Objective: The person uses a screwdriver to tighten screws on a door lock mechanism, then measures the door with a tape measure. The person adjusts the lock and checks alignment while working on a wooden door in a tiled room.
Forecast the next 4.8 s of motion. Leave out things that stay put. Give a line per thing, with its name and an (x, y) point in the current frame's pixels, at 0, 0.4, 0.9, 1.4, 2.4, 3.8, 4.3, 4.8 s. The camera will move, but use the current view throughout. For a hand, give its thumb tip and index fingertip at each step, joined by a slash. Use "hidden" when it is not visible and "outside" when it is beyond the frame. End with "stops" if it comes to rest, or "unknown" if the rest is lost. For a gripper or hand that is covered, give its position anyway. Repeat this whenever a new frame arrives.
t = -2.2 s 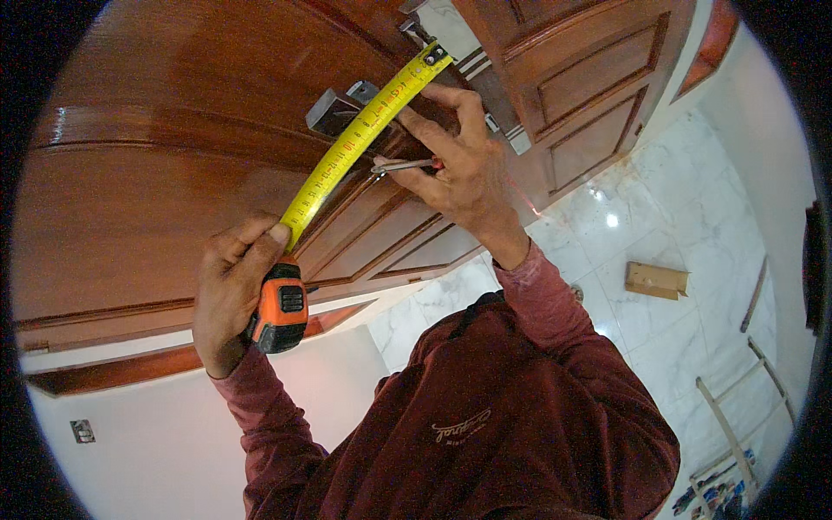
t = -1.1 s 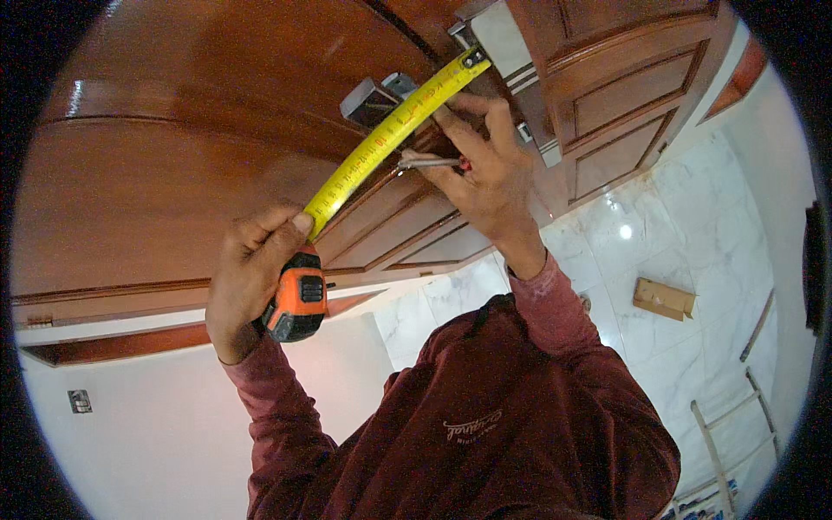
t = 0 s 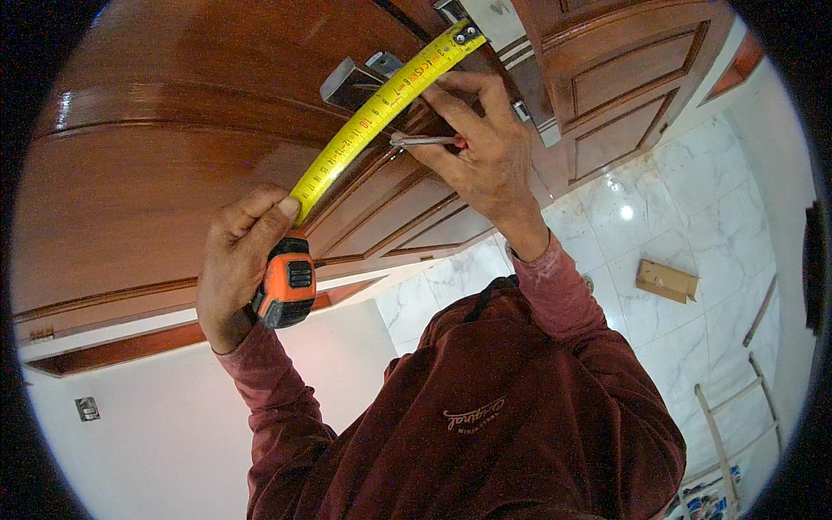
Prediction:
orange and black tape measure: (286, 282) (286, 281) (287, 268) (285, 279) (288, 278) (394, 353) (436, 306) (432, 294)
screwdriver with red and clear handle: (454, 140) (454, 143) (456, 145) (458, 144) (457, 143) (574, 189) (564, 341) (553, 355)
left hand: (293, 203)/(296, 212) (289, 202)/(299, 214) (290, 195)/(296, 210) (288, 202)/(295, 217) (293, 203)/(296, 216) (391, 306)/(400, 315) (435, 262)/(441, 270) (434, 246)/(438, 254)
right hand: (414, 147)/(425, 85) (409, 143)/(430, 90) (407, 144)/(428, 91) (415, 147)/(427, 90) (413, 150)/(427, 90) (542, 179)/(557, 143) (563, 347)/(568, 344) (543, 369)/(545, 370)

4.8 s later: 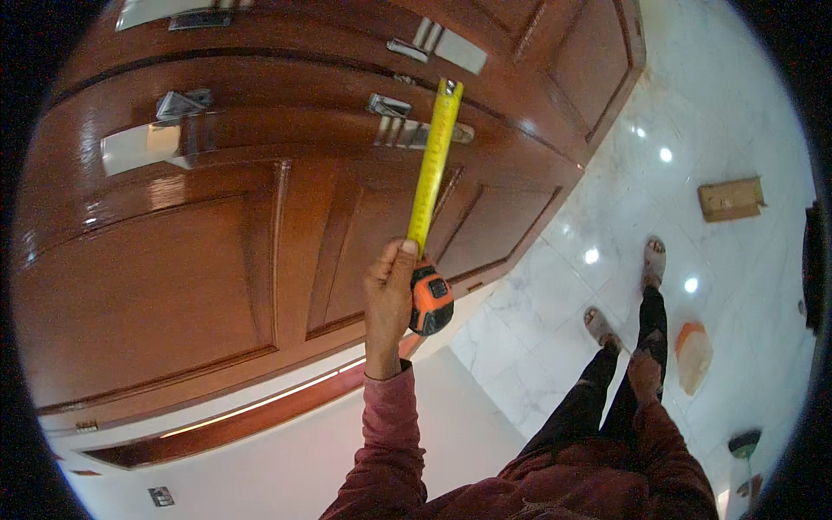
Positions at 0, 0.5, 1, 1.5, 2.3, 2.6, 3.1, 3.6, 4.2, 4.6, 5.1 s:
orange and black tape measure: (430, 300) (415, 294) (410, 282) (413, 281) (390, 312) (258, 363) (218, 328) (214, 327) (217, 323) (215, 320) (213, 315)
screwdriver with red and clear handle: (640, 338) (633, 357) (631, 354) (632, 354) hidden hidden hidden (569, 293) (400, 135) (372, 136) (370, 134)
left hand: (408, 242)/(423, 251) (398, 237)/(409, 242) (394, 225)/(406, 229) (398, 225)/(408, 228) (369, 253)/(382, 260) (224, 295)/(249, 300) (178, 252)/(204, 261) (178, 246)/(203, 256) (184, 247)/(209, 256) unknown
right hand: (636, 359)/(638, 359) (636, 360)/(639, 359) (636, 359)/(640, 354) (637, 358)/(640, 354) (629, 355)/(632, 350) (630, 353)/(633, 350) (632, 351)/(635, 350) (571, 299)/(579, 299) (369, 140)/(351, 87) (350, 145)/(327, 85) (351, 146)/(328, 92)

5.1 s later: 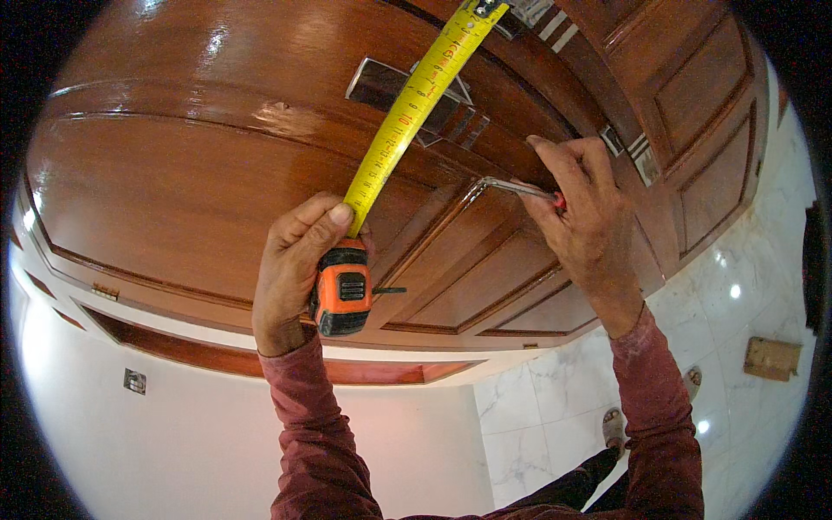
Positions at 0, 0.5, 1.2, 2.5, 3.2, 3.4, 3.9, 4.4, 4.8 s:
orange and black tape measure: (343, 287) (342, 286) (341, 282) outside outside outside (717, 495) (729, 413) (725, 394)
screwdriver with red and clear handle: (555, 199) (554, 197) (551, 195) outside outside outside (697, 511) (730, 418) (725, 397)
left hand: (344, 203)/(362, 225) (340, 204)/(360, 220) (337, 201)/(357, 217) (578, 513)/(595, 510) (501, 447)/(501, 450) (507, 434)/(505, 437) (656, 404)/(651, 402) (749, 358)/(745, 357) (753, 356)/(750, 351)
right hand: (531, 198)/(539, 145) (528, 194)/(539, 144) (522, 198)/(537, 142) outside/(585, 510) outside outside (725, 488)/(718, 483) (732, 404)/(727, 418) (727, 387)/(724, 405)

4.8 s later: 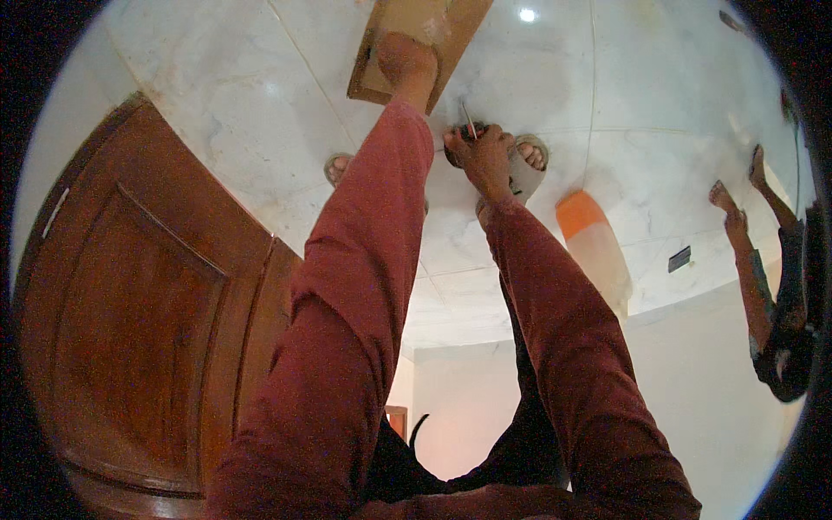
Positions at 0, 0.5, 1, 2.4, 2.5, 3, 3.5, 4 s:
screwdriver with red and clear handle: (473, 134) (531, 264) outside outside outside outside outside outside
left hand: (420, 38)/(408, 41) (299, 377)/(312, 367) outside outside outside outside outside outside
right hand: (453, 133)/(490, 130) (552, 307)/(544, 266) outside outside outside outside outside outside

